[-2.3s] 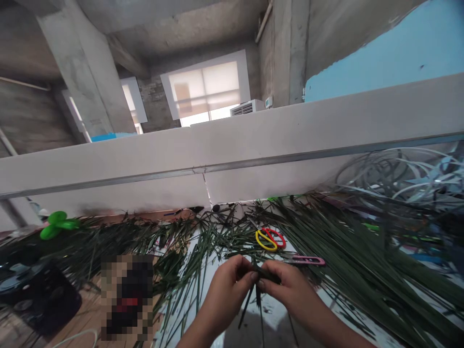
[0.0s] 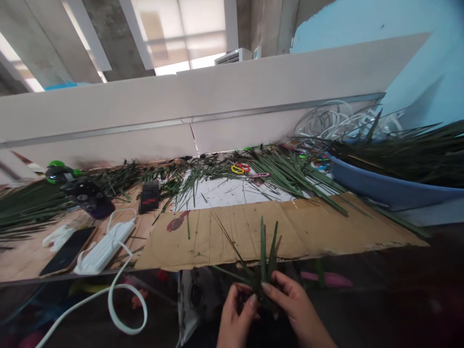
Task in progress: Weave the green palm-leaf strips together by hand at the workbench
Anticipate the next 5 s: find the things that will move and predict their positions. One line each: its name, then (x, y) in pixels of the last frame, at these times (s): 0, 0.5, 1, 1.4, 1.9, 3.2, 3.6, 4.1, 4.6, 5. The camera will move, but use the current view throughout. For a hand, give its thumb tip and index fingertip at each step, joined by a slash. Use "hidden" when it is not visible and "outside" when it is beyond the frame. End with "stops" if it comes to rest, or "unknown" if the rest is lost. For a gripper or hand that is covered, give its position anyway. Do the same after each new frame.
left hand: (254, 295)/(253, 296) (254, 289)/(255, 288) (261, 292)/(257, 294) (264, 292)/(259, 294) (260, 293)/(260, 296) (256, 294)/(261, 298) (255, 294)/(260, 299) (257, 287)/(256, 289) stops
right hand: (261, 284)/(259, 288) (264, 288)/(267, 290) (263, 291)/(261, 293) (265, 291)/(261, 294) (267, 293)/(267, 298) (265, 290)/(265, 296) (262, 289)/(262, 292) (261, 289)/(263, 291) stops

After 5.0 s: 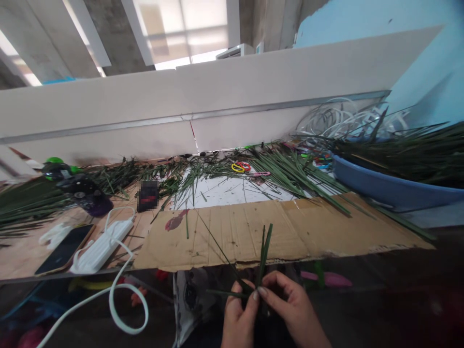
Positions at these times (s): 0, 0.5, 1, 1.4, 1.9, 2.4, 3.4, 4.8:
right hand: (259, 287)/(262, 292) (259, 287)/(262, 294) (261, 289)/(263, 288) (266, 285)/(266, 282) (276, 272)/(272, 271) (306, 256)/(302, 252) (259, 285)/(263, 291) (263, 289)/(261, 292)

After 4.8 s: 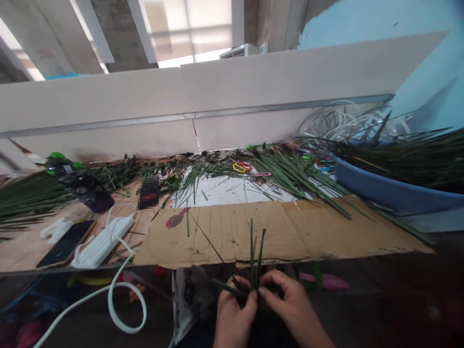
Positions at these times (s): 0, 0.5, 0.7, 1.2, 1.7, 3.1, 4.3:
left hand: (252, 290)/(252, 291) (250, 295)/(256, 300) (252, 295)/(256, 300) (254, 289)/(253, 290) (254, 288)/(253, 291) (249, 284)/(242, 287) (250, 277)/(249, 282)
right hand: (262, 288)/(260, 291) (262, 291)/(260, 294) (261, 290)/(260, 293) (256, 287)/(256, 285) (261, 287)/(262, 287) (301, 252)/(296, 246) (266, 267)/(268, 266)

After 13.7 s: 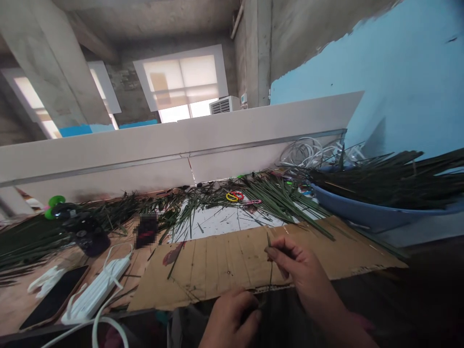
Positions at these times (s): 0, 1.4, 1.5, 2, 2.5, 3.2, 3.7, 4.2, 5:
woven green palm-leaf piece: (254, 311) (225, 241) (225, 241) (228, 244) (225, 247) (220, 250) (221, 251) (221, 255) (230, 258)
left hand: (257, 315)/(263, 324) (220, 222)/(214, 218) (218, 224)/(216, 221) (220, 238)/(222, 234) (215, 241)/(219, 237) (213, 240)/(216, 242) (211, 241)/(213, 243) (214, 243)/(217, 245) (227, 251)/(232, 248)
right hand: (266, 248)/(269, 253) (228, 251)/(228, 250) (231, 253)/(231, 252) (238, 261)/(240, 264) (239, 264)/(240, 268) (237, 267)/(241, 278) (242, 268)/(241, 273) (243, 271)/(243, 278) (228, 234)/(234, 242)

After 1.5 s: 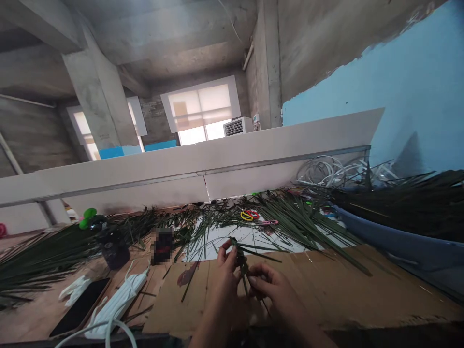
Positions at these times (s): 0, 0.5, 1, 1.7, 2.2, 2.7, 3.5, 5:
woven green palm-leaf piece: (242, 264) (246, 267) (243, 270) (238, 273) (238, 274) (239, 279) (249, 283) (225, 265)
left hand: (235, 245)/(233, 241) (237, 259)/(239, 256) (232, 262)/(236, 258) (231, 262)/(233, 264) (229, 262)/(231, 264) (232, 265)/(234, 268) (246, 275)/(250, 272) (218, 250)/(220, 254)
right hand: (249, 277)/(249, 276) (257, 287)/(259, 291) (258, 291)/(259, 297) (256, 294)/(260, 308) (261, 295)/(260, 302) (262, 300)/(263, 308) (246, 256)/(252, 265) (264, 264)/(260, 275)

